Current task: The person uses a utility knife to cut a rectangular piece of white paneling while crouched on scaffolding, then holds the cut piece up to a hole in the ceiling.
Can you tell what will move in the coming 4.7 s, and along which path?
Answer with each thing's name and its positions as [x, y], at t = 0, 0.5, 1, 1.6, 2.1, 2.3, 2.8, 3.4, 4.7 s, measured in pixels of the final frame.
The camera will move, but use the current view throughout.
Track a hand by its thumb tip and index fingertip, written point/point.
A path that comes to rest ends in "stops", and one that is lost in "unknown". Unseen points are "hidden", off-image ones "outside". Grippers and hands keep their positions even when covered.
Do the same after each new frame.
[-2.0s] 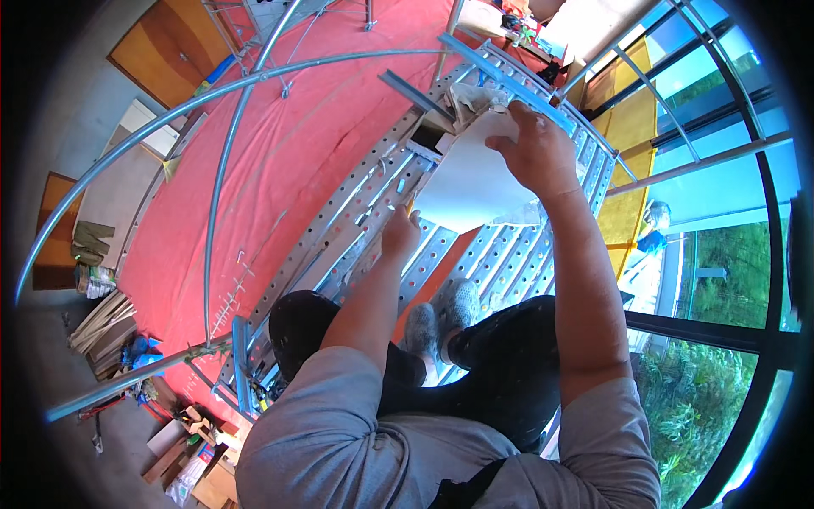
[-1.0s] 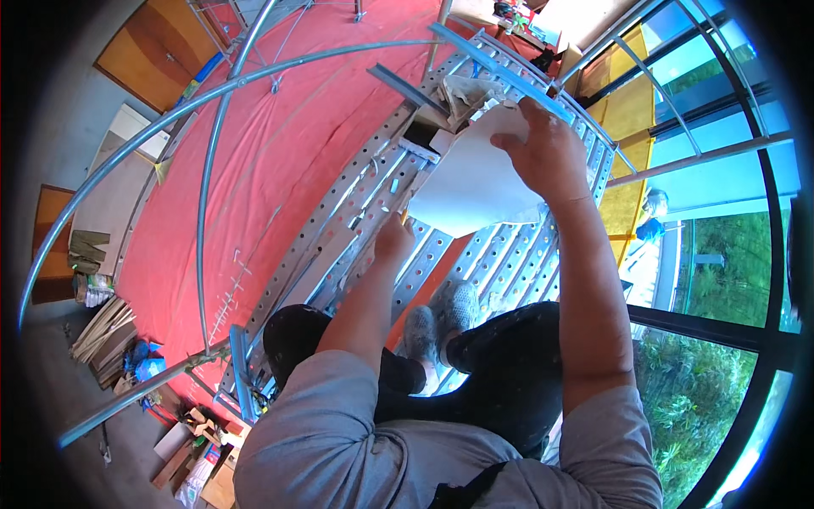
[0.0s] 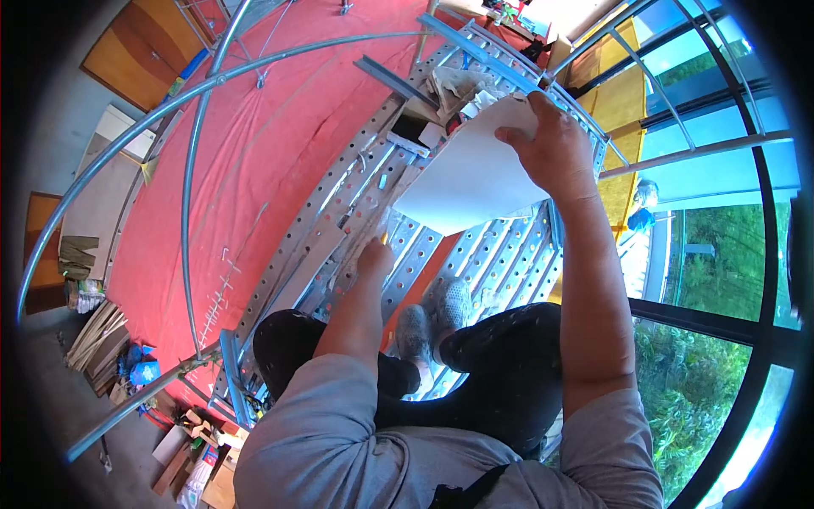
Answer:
white rectangular panel: [471, 174] [471, 179] [481, 184] [486, 181] [489, 177] [492, 178] [483, 198] [480, 200] [497, 194]
yellow utility knife: [385, 238] [397, 220] [405, 208] [391, 208] [377, 242] [385, 221] [338, 153] [394, 136] [441, 168]
left hand: [391, 236]/[380, 238] [401, 220]/[391, 222] [410, 213]/[397, 215] [399, 207]/[387, 204] [386, 238]/[374, 232] [387, 227]/[375, 223] [339, 168]/[327, 165] [396, 155]/[380, 142] [449, 179]/[429, 167]
right hand: [504, 127]/[524, 105] [499, 133]/[517, 102] [506, 137]/[523, 107] [510, 135]/[526, 104] [511, 126]/[530, 99] [518, 129]/[540, 103] [511, 138]/[533, 109] [510, 142]/[535, 112] [508, 144]/[528, 116]

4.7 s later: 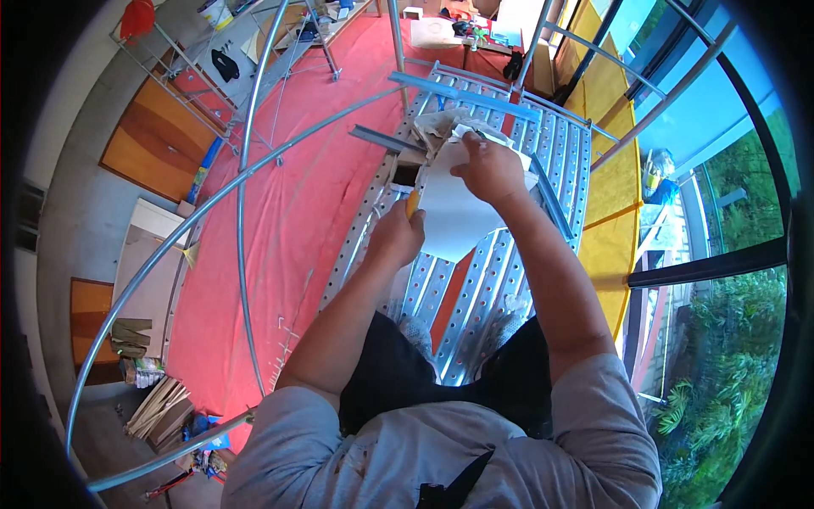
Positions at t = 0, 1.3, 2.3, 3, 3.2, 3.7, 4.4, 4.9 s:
white rectangular panel: [458, 207] [459, 227] [447, 229] [447, 228] [449, 227] [448, 228] [445, 231] [436, 232]
yellow utility knife: [413, 201] [423, 208] [410, 219] [401, 246] [405, 216] [412, 217] [398, 213] [382, 283]
left hand: [419, 207]/[406, 204] [418, 226]/[406, 221] [416, 225]/[405, 223] [398, 252]/[390, 250] [410, 228]/[398, 227] [409, 245]/[402, 244] [395, 227]/[386, 222] [384, 286]/[375, 284]
right hand: [453, 167]/[462, 139] [449, 186]/[460, 155] [444, 187]/[455, 157] [447, 184]/[457, 154] [450, 189]/[461, 158] [444, 186]/[452, 152] [451, 189]/[463, 159] [445, 205]/[452, 176]

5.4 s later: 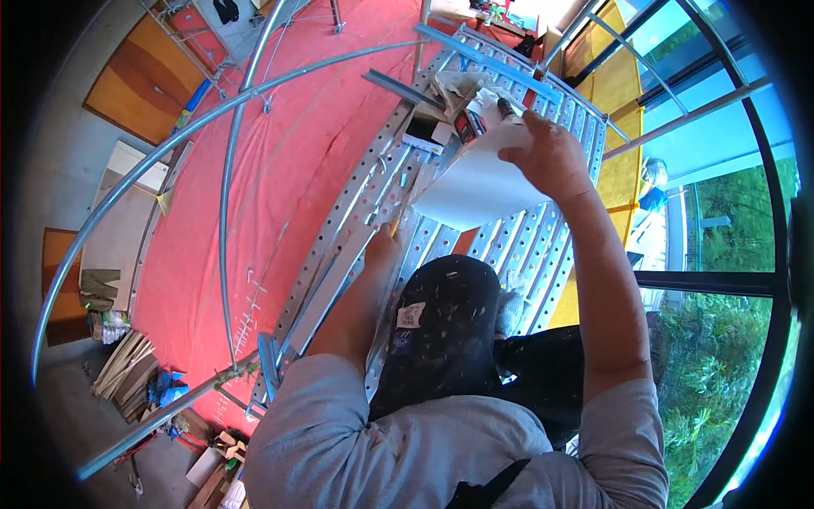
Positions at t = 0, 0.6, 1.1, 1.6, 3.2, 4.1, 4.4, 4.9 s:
yellow utility knife: [394, 227] [411, 215] [406, 209] [412, 216] [401, 222] [408, 202] [404, 223] [395, 239]
left hand: [397, 230]/[386, 224] [413, 221]/[404, 216] [413, 210]/[401, 209] [416, 221]/[405, 219] [409, 231]/[396, 227] [416, 211]/[405, 209] [407, 221]/[396, 222] [398, 244]/[389, 241]
right hand: [503, 152]/[516, 117] [512, 144]/[524, 106] [512, 141]/[526, 107] [512, 143]/[530, 114] [505, 146]/[524, 121] [511, 151]/[527, 121] [505, 151]/[522, 120] [512, 154]/[532, 127]

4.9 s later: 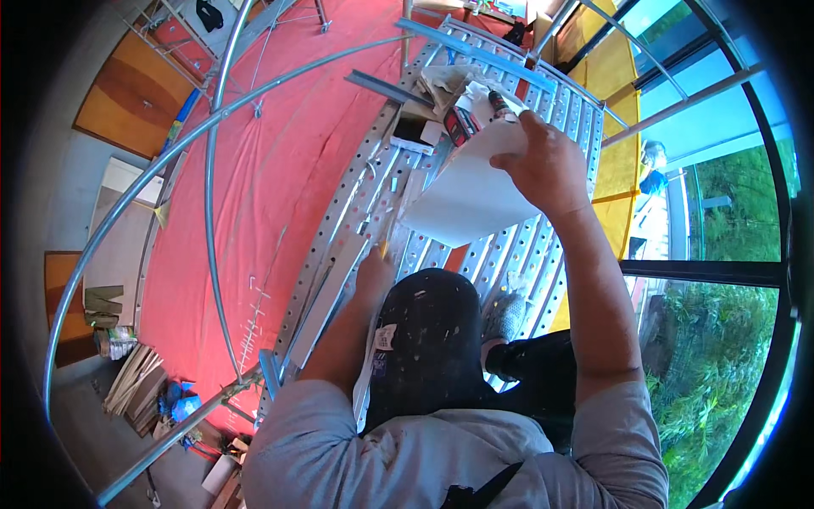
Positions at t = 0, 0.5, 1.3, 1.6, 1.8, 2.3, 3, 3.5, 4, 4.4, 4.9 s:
white rectangular panel: [473, 192] [454, 205] [449, 205] [440, 204] [459, 205] [454, 204] [456, 209] [454, 206] [442, 208] [445, 210] [456, 208]
yellow utility knife: [383, 248] [387, 241] [384, 244] [368, 279] [392, 245] [387, 252] [388, 250] [388, 248] [371, 275] [381, 242] [389, 251]
left hand: [386, 254]/[377, 251] [390, 249]/[381, 245] [388, 253]/[377, 248] [382, 279]/[372, 272] [395, 251]/[385, 247] [391, 257]/[381, 253] [392, 255]/[382, 253] [392, 254]/[382, 253] [379, 275]/[371, 269] [387, 247]/[378, 243] [396, 254]/[384, 254]
right hand: [495, 157]/[516, 125] [482, 181]/[502, 142] [482, 175]/[499, 140] [481, 173]/[502, 141] [492, 171]/[510, 134] [489, 169]/[509, 135] [481, 177]/[502, 141] [485, 175]/[506, 142] [478, 171]/[499, 135] [478, 179]/[500, 142] [489, 180]/[514, 152]

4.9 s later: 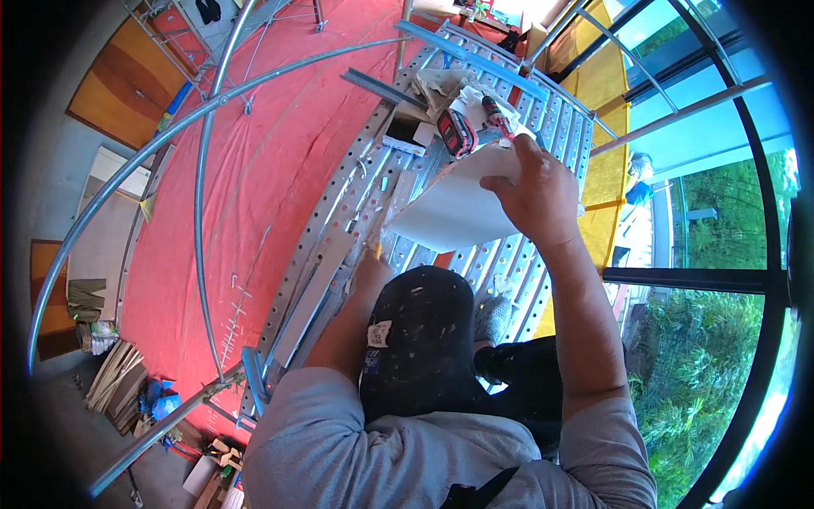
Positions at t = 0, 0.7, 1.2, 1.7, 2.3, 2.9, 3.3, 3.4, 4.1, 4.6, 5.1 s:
white rectangular panel: [455, 206] [459, 208] [455, 210] [455, 208] [456, 210] [446, 211] [470, 217] [465, 220] [450, 222] [462, 223] [443, 225]
yellow utility knife: [379, 249] [392, 231] [390, 236] [385, 242] [390, 233] [373, 241] [429, 198] [419, 204] [384, 234] [422, 202] [371, 244]
left hand: [386, 253]/[374, 252] [392, 235]/[381, 232] [392, 243]/[381, 240] [387, 246]/[376, 242] [389, 242]/[380, 237] [384, 247]/[372, 243] [431, 211]/[411, 204] [417, 222]/[401, 215] [393, 237]/[377, 225] [431, 215]/[412, 205] [384, 243]/[370, 235]
right hand: [490, 179]/[516, 153] [487, 179]/[513, 152] [490, 181]/[511, 148] [491, 178]/[514, 145] [490, 179]/[511, 146] [480, 179]/[505, 146] [482, 185]/[506, 153] [480, 186]/[503, 151] [473, 189]/[498, 152] [477, 188]/[498, 152] [471, 185]/[493, 148]

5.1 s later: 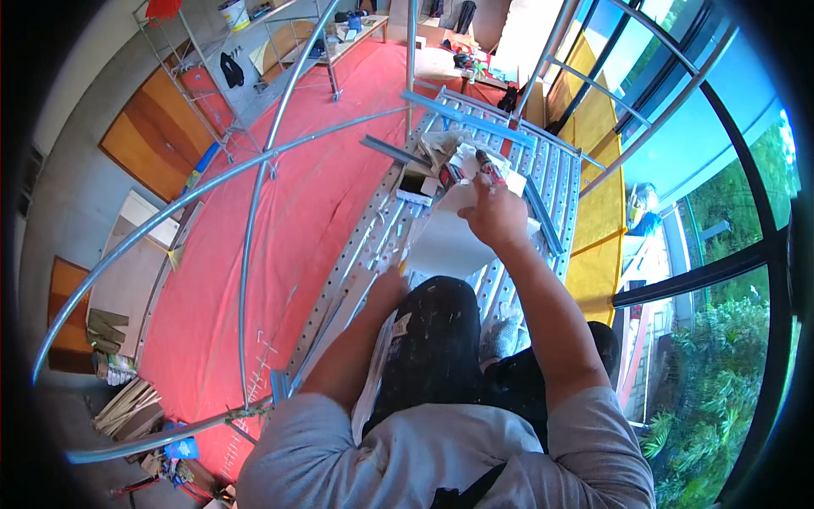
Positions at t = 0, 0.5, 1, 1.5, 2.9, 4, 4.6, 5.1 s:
white rectangular panel: [452, 237] [458, 234] [469, 235] [467, 234] [474, 227] [469, 244] [478, 222] [482, 202]
yellow utility knife: [402, 267] [420, 244] [443, 221] [428, 230] [416, 181] [444, 182] [433, 170] [408, 200]
left hand: [412, 266]/[401, 261] [425, 253]/[413, 248] [450, 230]/[435, 226] [434, 236]/[422, 232] [430, 199]/[416, 191] [466, 199]/[450, 197] [453, 182]/[440, 183] [414, 162]/[412, 167]
right hand: [469, 206]/[483, 179] [472, 207]/[486, 181] [474, 209]/[489, 183] [476, 209]/[490, 184] [475, 162]/[488, 158] [468, 182]/[475, 173] [536, 172]/[550, 167] [524, 187]/[523, 185]

